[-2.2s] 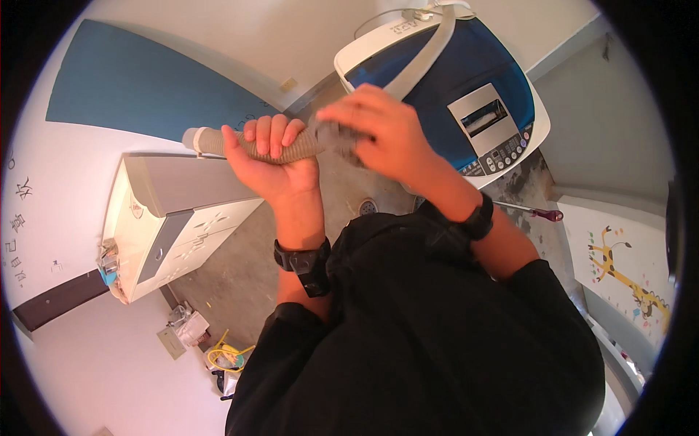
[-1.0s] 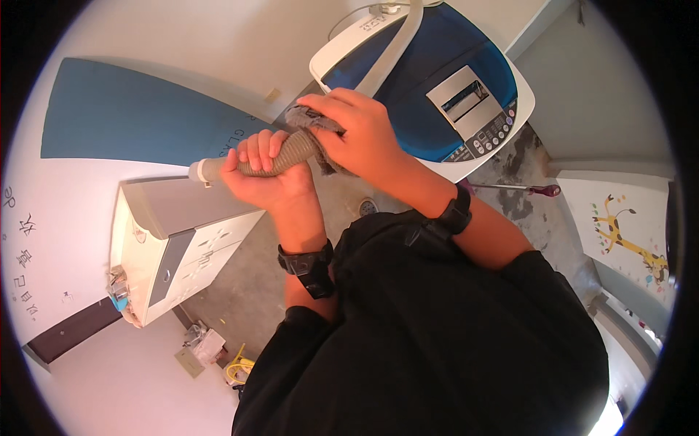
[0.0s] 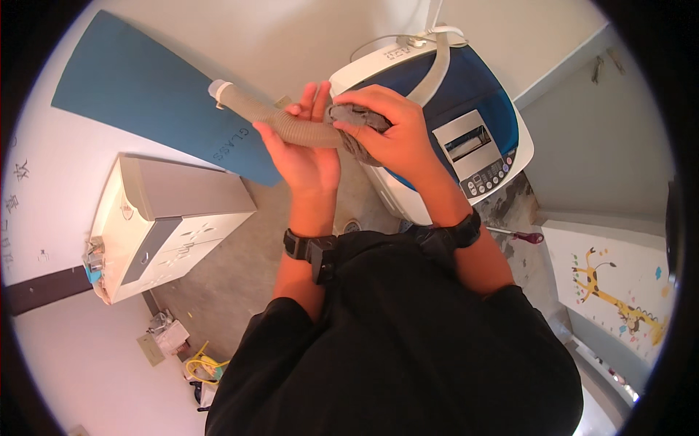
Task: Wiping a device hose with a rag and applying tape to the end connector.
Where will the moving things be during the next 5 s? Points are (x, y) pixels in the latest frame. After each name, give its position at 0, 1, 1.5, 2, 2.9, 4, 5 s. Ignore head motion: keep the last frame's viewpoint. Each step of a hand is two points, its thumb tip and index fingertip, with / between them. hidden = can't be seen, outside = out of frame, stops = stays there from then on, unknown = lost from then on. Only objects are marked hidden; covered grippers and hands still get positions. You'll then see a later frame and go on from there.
beige corrugated drain hose: (315, 134) (295, 117) (295, 115) (274, 96) (292, 117) (321, 114) (517, 155)
gray rag: (356, 123) (315, 148) (312, 141) (321, 122) (310, 151) (421, 160) (468, 180)
left hand: (250, 124)/(295, 111) (260, 114)/(304, 85) (264, 110)/(302, 85) (268, 101)/(304, 77) (262, 113)/(288, 85) (220, 156)/(269, 107) (530, 183)/(511, 153)
right hand: (342, 130)/(342, 107) (324, 142)/(307, 125) (321, 134)/(311, 115) (318, 115)/(312, 99) (316, 143)/(306, 125) (424, 126)/(420, 106) (469, 143)/(519, 114)

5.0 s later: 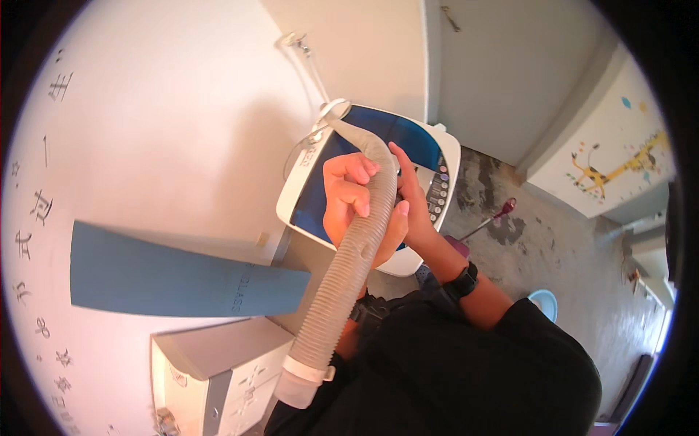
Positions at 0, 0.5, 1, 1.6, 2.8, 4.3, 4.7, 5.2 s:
beige corrugated drain hose: (379, 202) (456, 188) (473, 197) (470, 181) (491, 187) (482, 167) (431, 150) (370, 168)
gray rag: (398, 225) (419, 220) (454, 238) (494, 228) (489, 218) (457, 225) (427, 193) (390, 202)
left hand: (410, 205)/(368, 207) (439, 223)/(434, 202) (457, 197)/(452, 171) (461, 188)/(449, 167) (480, 196)/(491, 176) (462, 188)/(468, 163) (417, 176)/(416, 149) (366, 181)/(365, 156)
right hand: (376, 202)/(395, 146) (423, 184)/(432, 162) (456, 200)/(452, 180) (503, 206)/(495, 172) (496, 194)/(515, 191) (472, 174)/(484, 180) (420, 158)/(439, 152) (375, 164)/(372, 151)

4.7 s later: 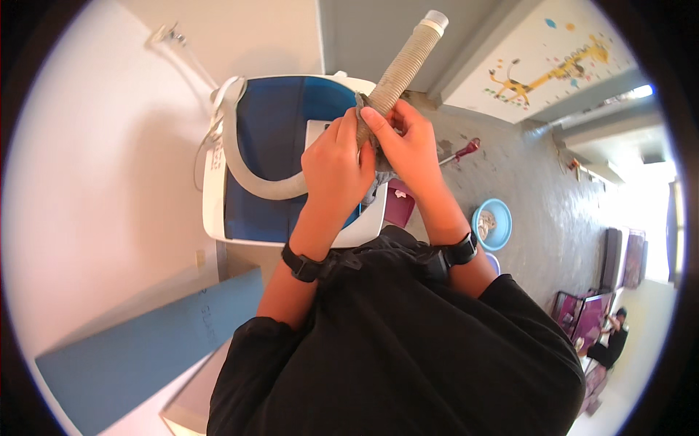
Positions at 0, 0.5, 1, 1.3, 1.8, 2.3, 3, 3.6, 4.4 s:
beige corrugated drain hose: (375, 108) (305, 150) (285, 169) (283, 175) (266, 182) (265, 179) (281, 172) (270, 165) (266, 161)
gray rag: (380, 158) (342, 182) (341, 188) (331, 190) (321, 194) (324, 183) (322, 190) (313, 190) (306, 191)
left hand: (365, 142)/(358, 111) (306, 166)/(296, 138) (297, 173)/(279, 150) (289, 183)/(273, 166) (281, 188)/(255, 167) (281, 178)/(256, 160) (292, 175)/(270, 160) (278, 174)/(264, 160) (273, 172)/(268, 155)
right hand: (363, 120)/(378, 107) (312, 144)/(301, 128) (289, 150)/(279, 144) (273, 158)/(271, 154) (264, 162)/(255, 160) (285, 143)/(289, 149) (273, 142)/(274, 148) (268, 146)/(263, 142) (270, 148)/(263, 141)

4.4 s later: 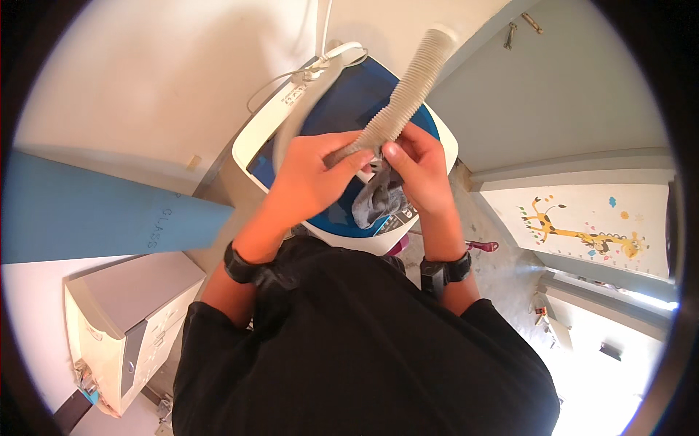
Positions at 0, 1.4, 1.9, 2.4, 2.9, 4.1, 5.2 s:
beige corrugated drain hose: (366, 142) (366, 149) (361, 148) (358, 138) (381, 136) (359, 173) (397, 191)
gray rag: (378, 194) (379, 199) (372, 198) (374, 204) (392, 154) (376, 204) (410, 212)
left hand: (365, 156)/(369, 139) (369, 166)/(372, 155) (365, 158)/(364, 140) (365, 155)/(355, 131) (360, 168)/(352, 143) (365, 187)/(363, 160) (401, 206)/(401, 182)
right hand: (382, 137)/(374, 123) (378, 143)/(372, 139) (376, 151)/(371, 134) (382, 195)/(378, 181) (377, 150)/(405, 134) (371, 158)/(367, 144) (401, 175)/(393, 164)

